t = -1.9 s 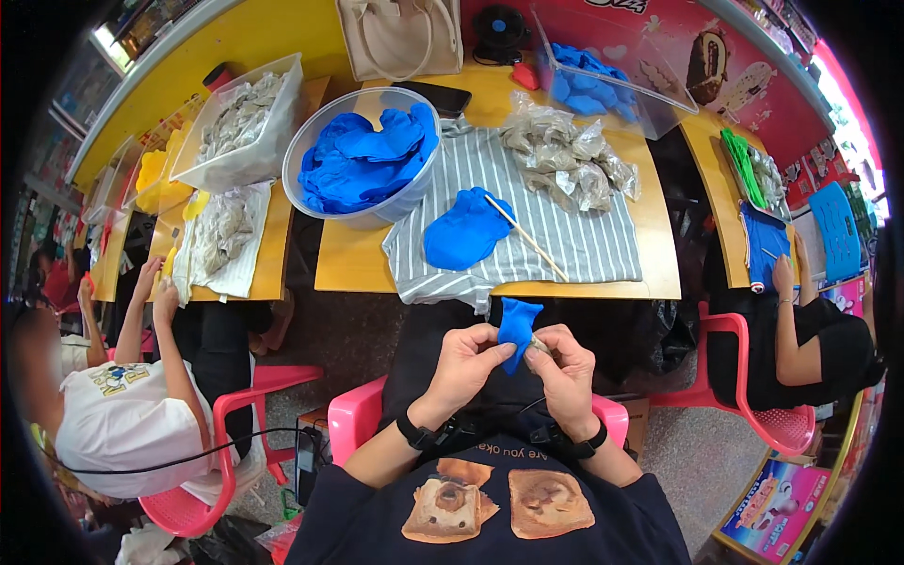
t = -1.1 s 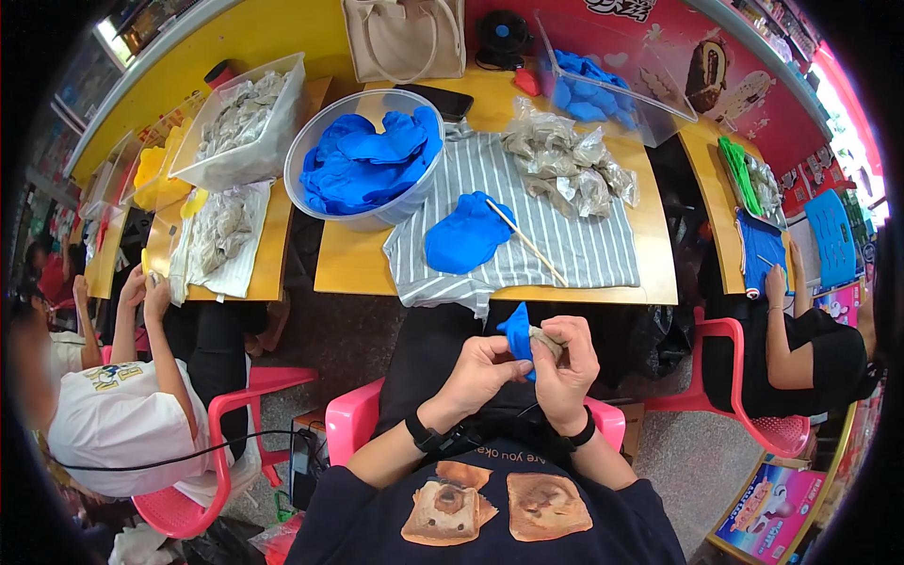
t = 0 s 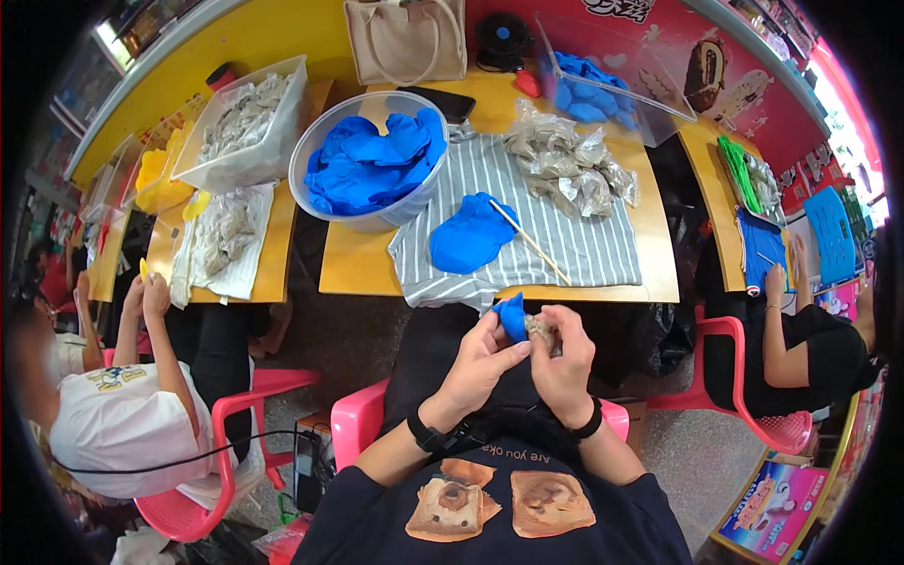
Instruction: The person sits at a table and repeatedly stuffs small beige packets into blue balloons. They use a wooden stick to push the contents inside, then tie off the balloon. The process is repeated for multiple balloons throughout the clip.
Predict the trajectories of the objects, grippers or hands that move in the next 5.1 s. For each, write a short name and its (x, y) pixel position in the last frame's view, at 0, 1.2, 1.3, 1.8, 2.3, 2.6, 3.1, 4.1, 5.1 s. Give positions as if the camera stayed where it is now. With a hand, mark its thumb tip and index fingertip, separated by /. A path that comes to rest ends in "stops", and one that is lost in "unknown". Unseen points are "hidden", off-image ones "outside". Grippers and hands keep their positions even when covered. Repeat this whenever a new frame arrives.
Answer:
blue balloon: (511, 319) (522, 334) (519, 332) (518, 328) (520, 330) (511, 322) (508, 322) (522, 331) (517, 348)
small beige packet: (537, 328) (500, 341) (497, 337) (502, 343) (502, 334) (492, 339) (489, 339) (508, 352) (503, 356)
left hand: (525, 343)/(519, 300) (510, 337)/(512, 325) (509, 333)/(508, 325) (513, 338)/(507, 328) (510, 334)/(506, 318) (506, 333)/(501, 322) (498, 335)/(494, 316) (497, 347)/(509, 328) (511, 357)/(520, 337)
right hand: (534, 335)/(543, 312) (536, 345)/(543, 328) (540, 341)/(540, 330) (533, 346)/(532, 333) (531, 340)/(528, 338) (520, 347)/(524, 337) (511, 351)/(516, 349) (525, 349)/(525, 345) (518, 366)/(524, 366)

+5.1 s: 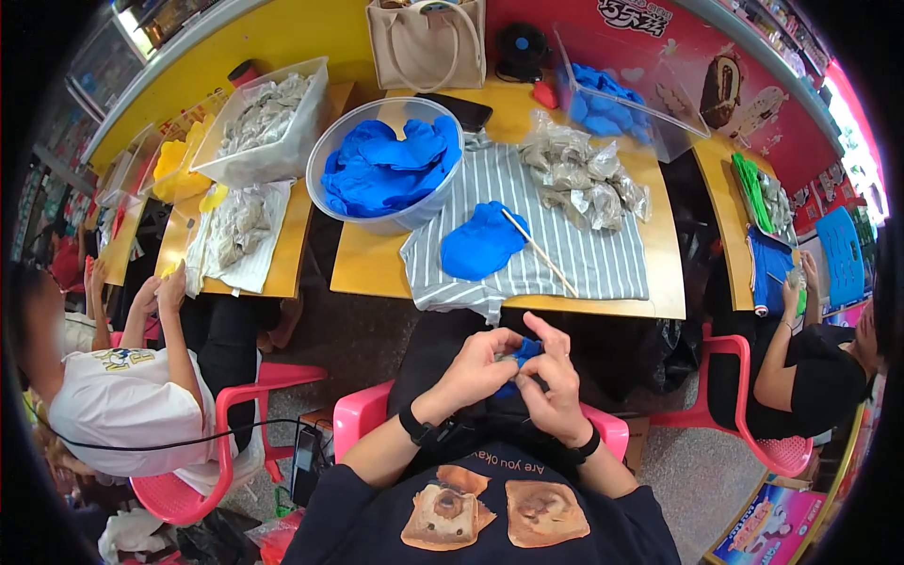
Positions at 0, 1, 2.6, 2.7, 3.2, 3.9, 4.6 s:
blue balloon: (523, 356) (512, 338) (537, 335) (543, 330) (541, 354) stops
small beige packet: (508, 363) (534, 321) (556, 346) (555, 349) (548, 352) (539, 373) (537, 369)
left hand: (516, 364)/(526, 345) (516, 347)/(527, 325) (538, 341)/(538, 302) (534, 341)/(537, 318) (536, 348)/(541, 348) (528, 338)/(532, 343) (531, 340)/(541, 335)
right hand: (522, 374)/(528, 374) (537, 356)/(543, 345) (556, 343)/(563, 342) (547, 352)/(555, 348) (557, 361)/(556, 356) (544, 380)/(546, 369) (544, 371)/(541, 360)

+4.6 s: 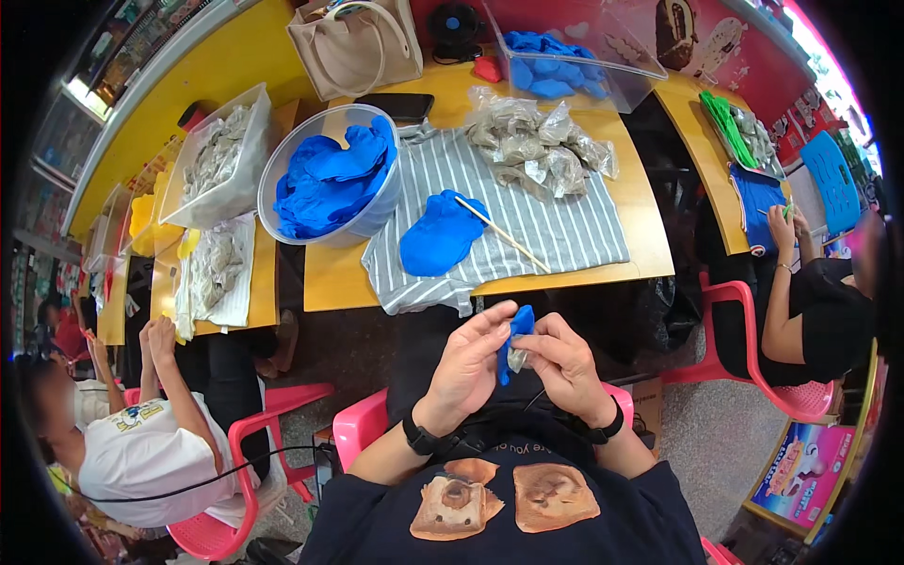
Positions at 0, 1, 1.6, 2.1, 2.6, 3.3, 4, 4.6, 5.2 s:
small beige packet: (518, 356) (523, 342) (542, 341) (526, 348) (532, 343) (541, 337) (536, 336) (505, 337) (506, 333)
left hand: (506, 328)/(516, 321) (499, 323)/(509, 306) (521, 352)/(520, 314) (514, 339)/(516, 334) (523, 346)/(524, 345) (503, 336)/(503, 322) (506, 333)/(505, 304) (512, 343)/(522, 285) (513, 334)/(514, 318)
right hand: (527, 357)/(520, 346) (526, 346)/(525, 322) (530, 336)/(538, 314) (529, 336)/(531, 331) (536, 329)/(543, 328) (528, 336)/(535, 322) (527, 341)/(544, 317) (533, 340)/(538, 329) (539, 334)/(539, 329)

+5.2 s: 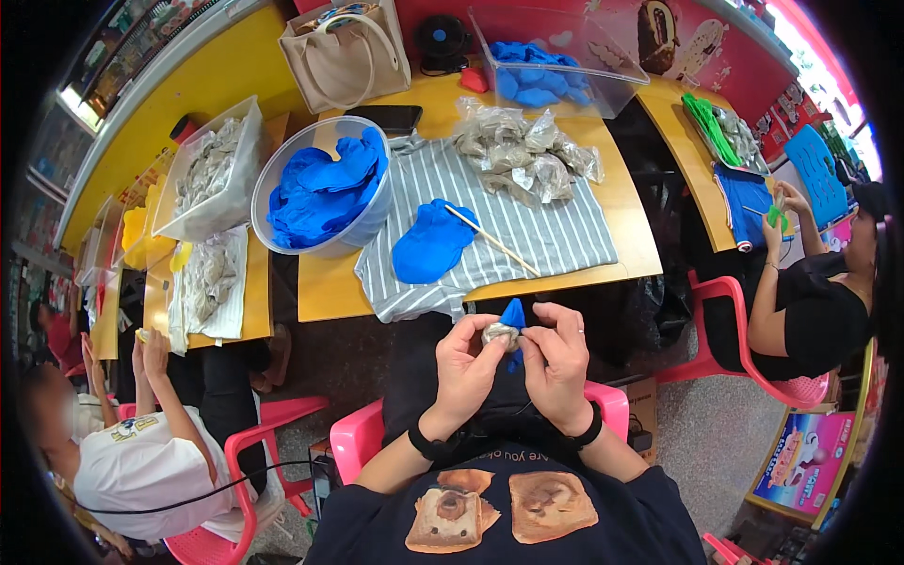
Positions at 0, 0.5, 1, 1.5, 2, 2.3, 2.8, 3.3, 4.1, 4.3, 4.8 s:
blue balloon: (513, 323) (513, 317) (527, 326) (505, 327) (495, 329) (506, 328) (519, 352) (519, 343) (529, 346) (527, 338) (517, 333)
small beige packet: (499, 336) (492, 329) (506, 332) (486, 338) (476, 348) (487, 346) (509, 348) (514, 348) (521, 349) (519, 351) (516, 344)
left hand: (506, 337)/(506, 321) (503, 334)/(496, 317) (509, 341)/(512, 328) (494, 344)/(496, 334) (483, 356)/(491, 344) (490, 352)/(494, 340) (510, 358)/(512, 344) (510, 353)/(514, 347) (511, 342)/(520, 312) (518, 347)/(529, 310) (519, 342)/(513, 304)
right hand: (531, 336)/(531, 331) (515, 341)/(517, 338) (522, 338)/(521, 340) (503, 339)/(505, 338) (500, 354)/(507, 355) (503, 352)/(508, 350) (520, 349)/(520, 349) (521, 349)/(523, 347) (540, 343)/(535, 346) (534, 351)/(533, 350) (531, 351)/(537, 352)

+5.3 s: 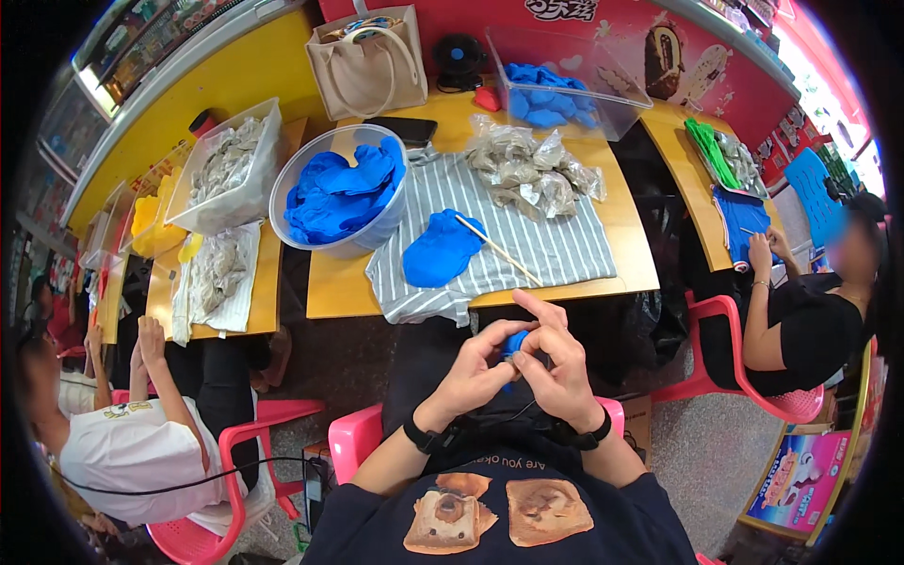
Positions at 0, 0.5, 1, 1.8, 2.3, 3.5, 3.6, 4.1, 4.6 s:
blue balloon: (516, 343) (512, 342) (510, 343) (506, 344) (511, 386) (527, 389) (532, 385) (608, 307) (571, 324)
left hand: (523, 363)/(531, 326) (522, 356)/(522, 325) (513, 363)/(529, 331) (506, 344)/(514, 326) (518, 373)/(529, 340) (518, 388)/(526, 377) (522, 386)/(532, 371) (509, 354)/(515, 347) (558, 340)/(557, 316)
right hand: (522, 353)/(530, 354) (530, 347)/(535, 346) (512, 362)/(517, 358) (520, 365)/(525, 359) (519, 388)/(519, 369) (541, 394)/(536, 392) (550, 388)/(544, 390) (621, 299)/(623, 319) (593, 326)/(599, 337)

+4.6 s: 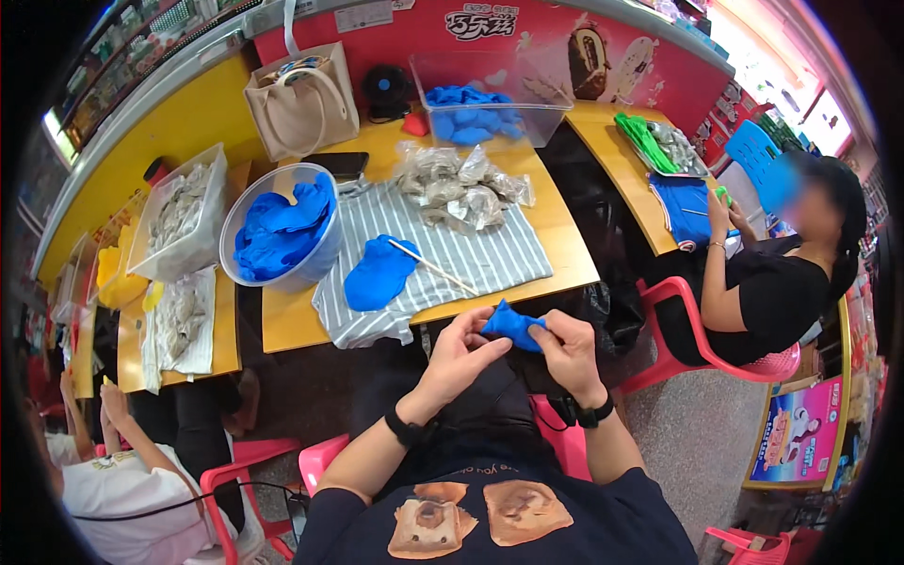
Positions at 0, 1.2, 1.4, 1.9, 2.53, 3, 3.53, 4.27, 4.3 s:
blue balloon: (513, 328) (528, 352) (544, 306) (533, 317) (523, 350) (499, 319) (513, 325) (556, 170) (549, 134)
left hand: (502, 344)/(498, 322) (471, 339)/(480, 328) (463, 344)/(472, 340) (500, 350)/(493, 319) (514, 366)/(522, 348) (498, 332)/(495, 319) (496, 330)/(503, 313) (391, 304)/(390, 298) (388, 300)/(386, 294)
right hand: (535, 327)/(543, 336) (548, 332)/(547, 339) (567, 303)/(567, 308) (550, 312)/(553, 313) (537, 353)/(531, 345) (541, 344)/(543, 328) (525, 341)/(520, 328) (570, 206)/(562, 201) (576, 163)/(563, 155)

